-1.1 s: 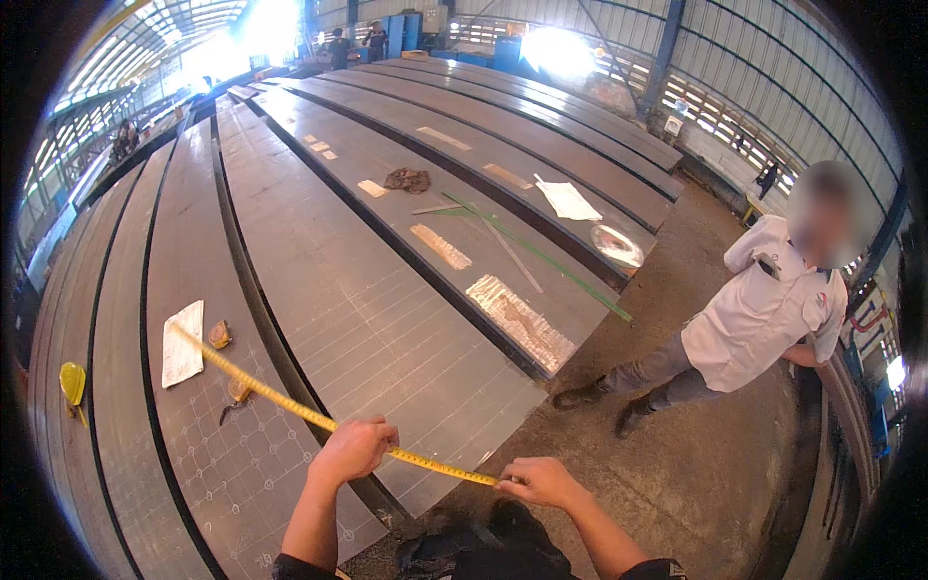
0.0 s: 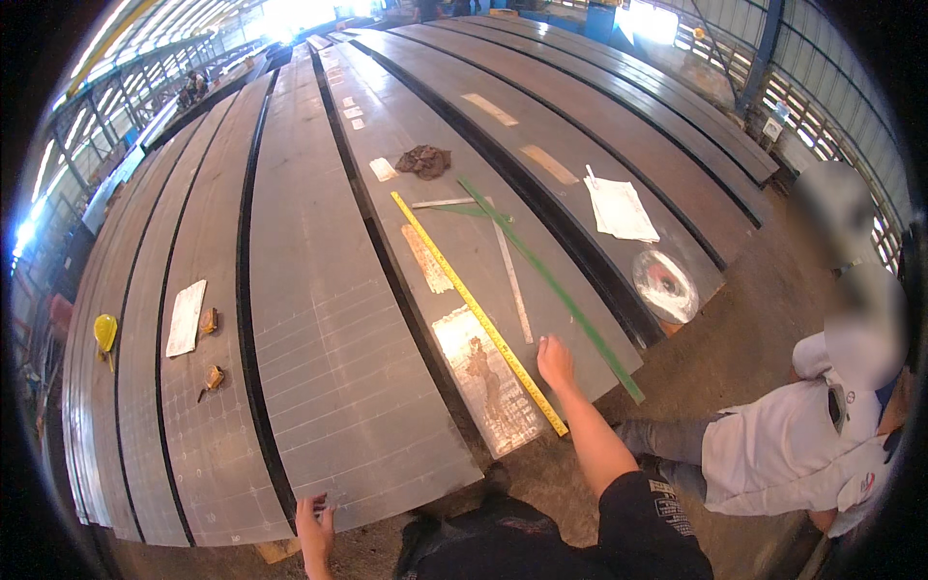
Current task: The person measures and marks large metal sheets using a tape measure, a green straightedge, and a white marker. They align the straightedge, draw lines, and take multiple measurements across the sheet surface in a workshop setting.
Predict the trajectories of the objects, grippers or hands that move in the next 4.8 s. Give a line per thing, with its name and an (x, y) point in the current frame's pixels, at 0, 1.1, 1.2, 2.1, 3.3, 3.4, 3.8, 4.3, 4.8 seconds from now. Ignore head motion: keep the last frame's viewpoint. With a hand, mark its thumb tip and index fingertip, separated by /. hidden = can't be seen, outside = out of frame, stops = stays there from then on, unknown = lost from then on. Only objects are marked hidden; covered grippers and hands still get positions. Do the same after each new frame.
long green straightedge: (552, 283) (537, 259) (530, 258) (555, 288) stops
L-shaped steel square: (509, 267) (509, 267) (509, 267) (492, 245) (370, 435) (346, 469) (369, 476) (391, 409) (394, 352)
left hand: (333, 510)/(324, 497) (348, 520)/(340, 510) (347, 527)/(338, 517) (351, 542)/(338, 534) (246, 396)/(235, 382) (264, 403)/(254, 387) (280, 400)/(276, 381) (326, 314)/(325, 303) (347, 274)/(350, 267)
right hand: (539, 339)/(545, 343) (584, 338)/(597, 330) (568, 329)/(582, 327) (494, 268)/(492, 279) (464, 522)/(471, 526) (454, 551)/(461, 555) (469, 577)/(474, 574) (451, 525)/(463, 511) (434, 452)/(446, 443)

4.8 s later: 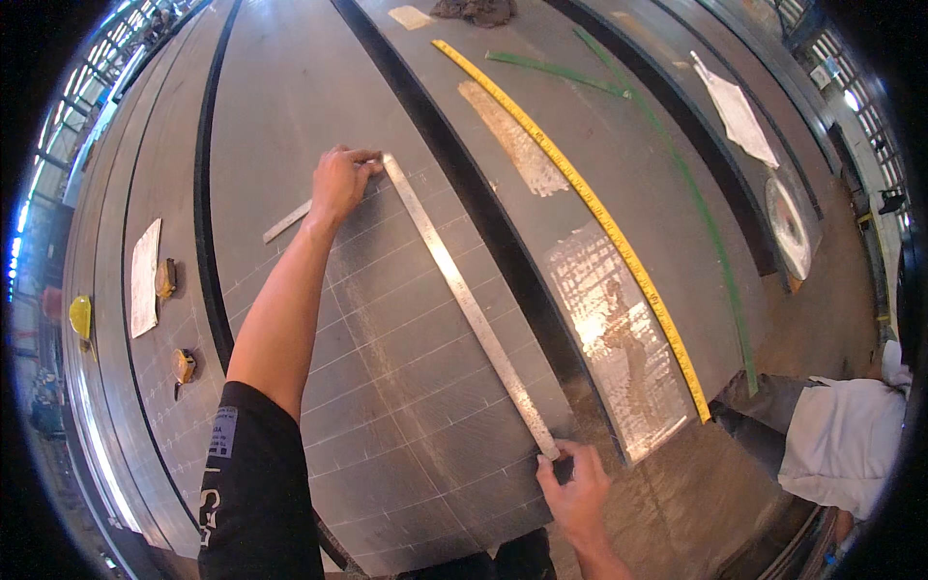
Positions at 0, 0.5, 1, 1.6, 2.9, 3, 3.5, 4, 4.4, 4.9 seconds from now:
left hand: (370, 165)/(374, 154) (379, 163)/(375, 153) (377, 161)/(374, 152) (381, 160)/(376, 152) (390, 163)/(386, 156) (389, 163)/(386, 156) stops

